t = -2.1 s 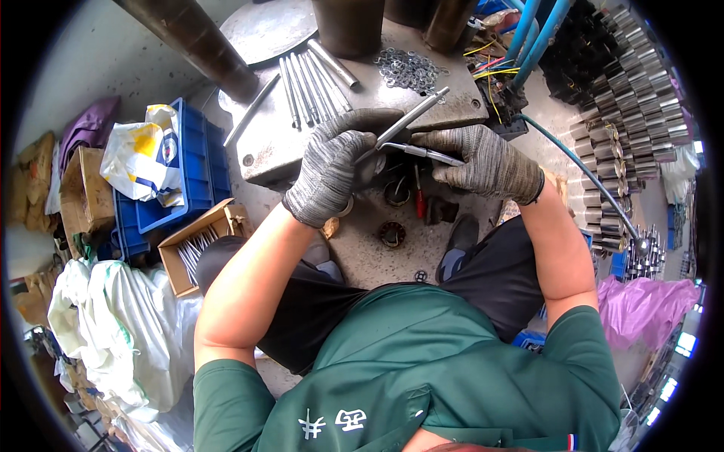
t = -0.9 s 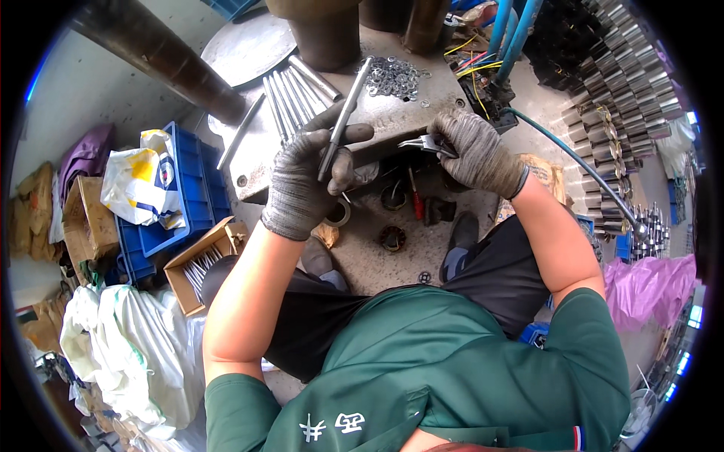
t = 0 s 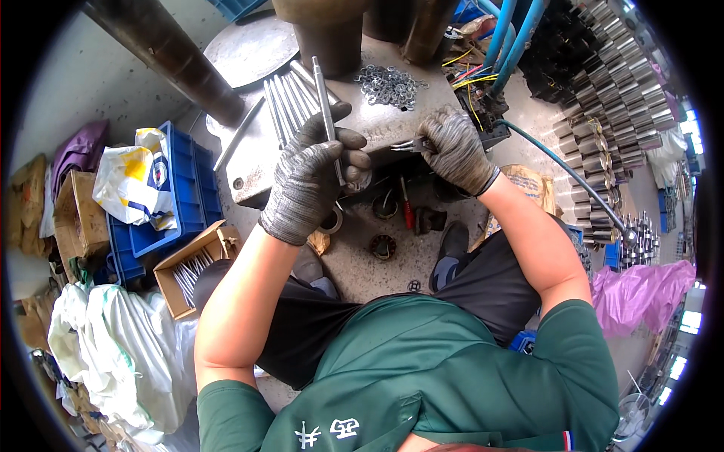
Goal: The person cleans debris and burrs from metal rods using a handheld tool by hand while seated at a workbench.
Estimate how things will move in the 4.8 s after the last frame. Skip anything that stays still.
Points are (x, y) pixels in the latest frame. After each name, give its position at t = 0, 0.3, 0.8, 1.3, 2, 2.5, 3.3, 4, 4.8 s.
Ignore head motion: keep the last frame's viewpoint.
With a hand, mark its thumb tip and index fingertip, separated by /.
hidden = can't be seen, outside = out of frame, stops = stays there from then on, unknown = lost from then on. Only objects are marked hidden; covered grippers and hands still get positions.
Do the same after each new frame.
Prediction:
bent-nose snap ring pliers: (421, 145) (438, 121) (432, 140) (434, 109) (400, 150) (400, 149) (437, 131) (420, 169) (423, 169)
thin steel rod: (328, 120) (342, 130) (381, 133) (331, 123) (319, 137) (325, 131) (360, 137) (375, 165) (382, 162)
left hand: (338, 144)/(344, 110) (361, 148)/(360, 132) (390, 155)/(391, 153) (351, 132)/(347, 131) (338, 132)/(342, 132) (348, 138)/(341, 135) (348, 150)/(352, 129) (367, 161)/(376, 157) (372, 158)/(381, 153)
right hand: (425, 143)/(428, 133) (416, 135)/(425, 129) (406, 158)/(409, 153) (425, 114)/(431, 106) (423, 165)/(395, 126) (425, 162)/(396, 126) (442, 148)/(431, 112) (432, 186)/(408, 153) (434, 182)/(409, 151)

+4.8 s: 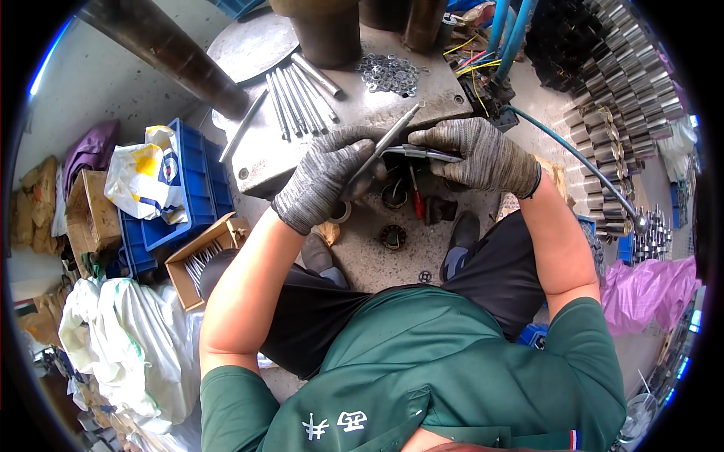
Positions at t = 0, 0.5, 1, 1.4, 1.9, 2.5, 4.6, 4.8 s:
bent-nose snap ring pliers: (425, 154) (425, 145) (425, 132) (429, 123) (447, 113) (426, 132) (408, 121) (405, 130)
thin steel rod: (381, 147) (352, 140) (276, 107) (246, 117) (253, 114) (245, 127) stops
thin steel rod: (276, 106) (276, 106) (276, 106) (276, 106) (276, 106) (273, 102) (325, 114) (315, 118)
left hand: (372, 143)/(383, 139) (348, 135)/(362, 130) (277, 109)/(284, 101) (245, 127)/(247, 108) (252, 134)/(255, 126) (292, 144)/(283, 136) (346, 114)/(347, 115) (337, 115)/(338, 118)
right hand: (437, 167)/(410, 136) (438, 175)/(408, 142) (428, 160)/(413, 139) (433, 152)/(419, 128) (456, 123)/(448, 106) (433, 132)/(430, 115) (416, 154)/(399, 114) (428, 147)/(402, 106)

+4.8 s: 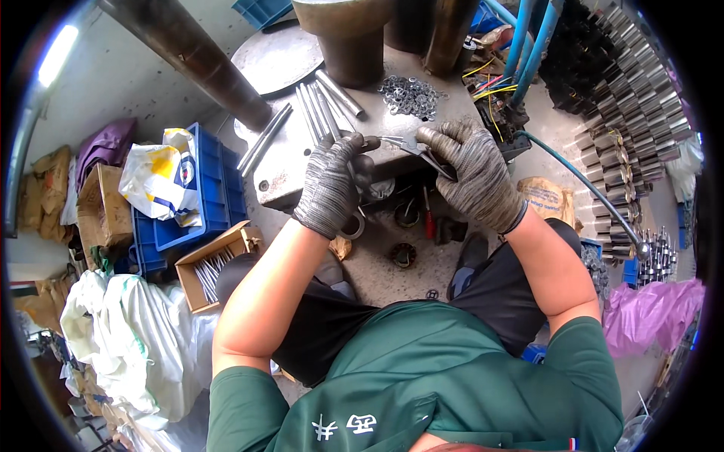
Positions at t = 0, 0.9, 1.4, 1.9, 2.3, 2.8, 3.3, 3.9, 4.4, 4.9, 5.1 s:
bent-nose snap ring pliers: (423, 155) (446, 129) (462, 139) (427, 179) (422, 184) (427, 179) (443, 158) (452, 116) (449, 149) (456, 136) (449, 140)
thin steel rod: (338, 139) (364, 142) (379, 147) (395, 160) (398, 155) (399, 153) (383, 145) (374, 146) (355, 138) (389, 155) (394, 154)
left hand: (358, 136)/(359, 138) (358, 143)/(375, 143) (372, 166)/(373, 153) (376, 170)/(392, 155) (367, 175)/(388, 154) (373, 171)/(394, 148) (361, 156)/(384, 135) (368, 168)/(376, 133) (364, 159)/(368, 123) (409, 168)/(403, 155) (411, 167)/(408, 162)
right hand: (444, 172)/(422, 131) (456, 146)/(442, 115) (468, 158)/(457, 127) (442, 194)/(420, 164) (436, 197)/(414, 168) (440, 195)/(417, 162) (449, 186)/(430, 160) (462, 126)/(454, 103) (455, 149)/(458, 140) (429, 153)/(430, 149) (421, 162)/(423, 153)

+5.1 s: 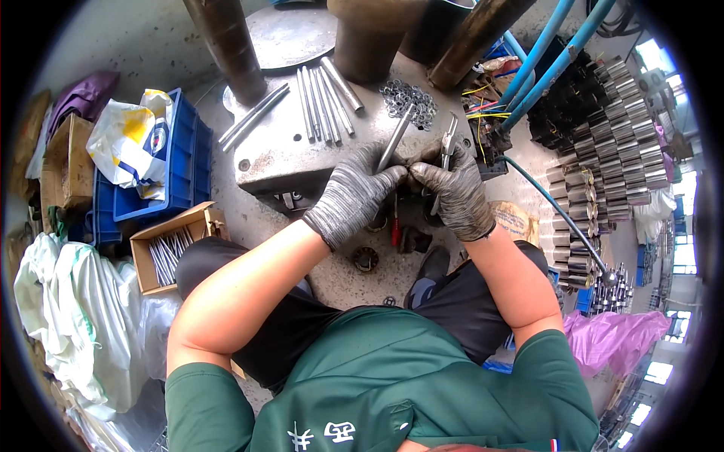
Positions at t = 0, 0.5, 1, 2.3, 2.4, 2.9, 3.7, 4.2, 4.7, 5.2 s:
bent-nose snap ring pliers: (447, 153) (419, 183) (410, 204) (415, 164) (414, 164) (415, 163) (429, 187) (430, 189) (430, 192) (428, 209)
thin steel rod: (387, 156) (381, 158) (382, 160) (335, 143) (339, 144) (345, 140) (386, 172) (386, 178) (387, 180) (373, 176)
left hand: (404, 172)/(400, 167) (403, 176)/(399, 171) (394, 174)/(393, 177) (355, 143)/(359, 145) (357, 145)/(360, 147) (362, 146)/(362, 146) (379, 175)/(385, 166) (381, 171)/(390, 174) (380, 174)/(389, 177) (372, 164)/(382, 167)
right hand: (416, 168)/(419, 160) (410, 192)/(412, 173) (408, 201)/(409, 189) (435, 179)/(413, 139) (434, 179)/(412, 140) (437, 173)/(417, 138) (443, 204)/(419, 167) (444, 210)/(418, 170) (444, 212)/(418, 173) (445, 240)/(407, 210)

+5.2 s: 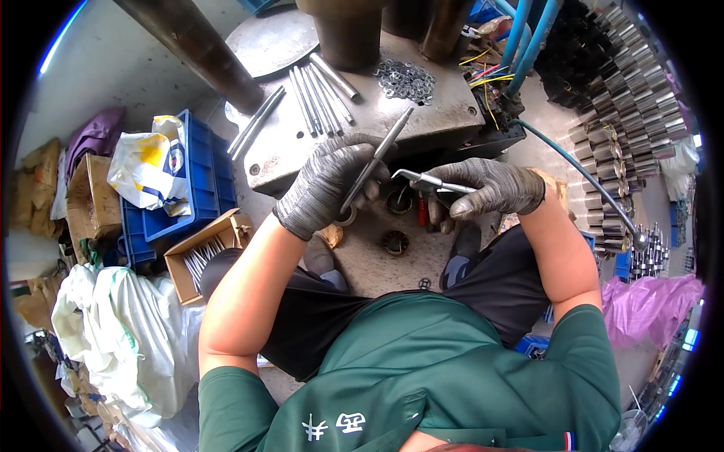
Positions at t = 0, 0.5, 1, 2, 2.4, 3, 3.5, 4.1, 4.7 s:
bent-nose snap ring pliers: (436, 184) (453, 127) (452, 132) (453, 123) (440, 128) (412, 134) (407, 144) (418, 137) (454, 124)
thin steel rod: (376, 159) (261, 117) (271, 109) (266, 132) stops
thin steel rod: (302, 103) (302, 103) (302, 103) (289, 107) (371, 129) (334, 121) (317, 116) (334, 120) (365, 132)
left hand: (371, 148)/(385, 149) (268, 133)/(273, 115) (305, 126)/(296, 105) (310, 123)/(311, 104) (405, 148)/(401, 131) (362, 126)/(361, 124) (346, 128)/(339, 125) (353, 126)/(359, 116) (360, 146)/(362, 126)
right hand: (455, 214)/(417, 189) (450, 157)/(437, 140) (460, 141)/(454, 122) (429, 139)/(431, 129) (417, 141)/(407, 123) (410, 172)/(404, 117) (422, 164)/(403, 124) (439, 147)/(415, 116) (460, 147)/(445, 113)

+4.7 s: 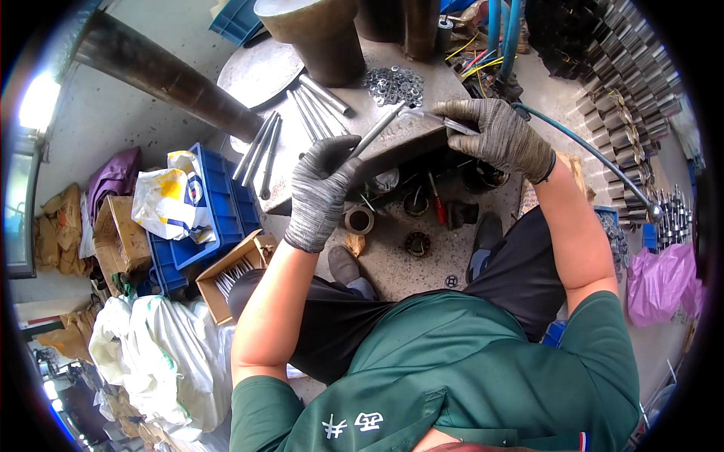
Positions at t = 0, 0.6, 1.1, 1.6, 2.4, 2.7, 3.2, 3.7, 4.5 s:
bent-nose snap ring pliers: (445, 122) (419, 166) (409, 176) (406, 178) (417, 92) (433, 66) (448, 60) (452, 56) (449, 69)
thin steel rod: (362, 145) (383, 155) (382, 154) (362, 141) (338, 133) (346, 135) (351, 132) (352, 130) (387, 78)
left hand: (357, 160)/(356, 140) (366, 163)/(379, 153) (358, 175)/(375, 151) (333, 154)/(363, 134) (350, 144)/(355, 120) (358, 146)/(362, 125) (362, 146)/(366, 124) (367, 140)/(369, 122) (401, 83)/(399, 80)
right hand: (453, 144)/(435, 113) (438, 182)/(406, 154) (427, 192)/(398, 161) (419, 206)/(397, 181) (418, 101)/(421, 85) (422, 83)/(428, 73) (433, 80)/(434, 70) (436, 75)/(438, 65) (431, 68)/(429, 67)

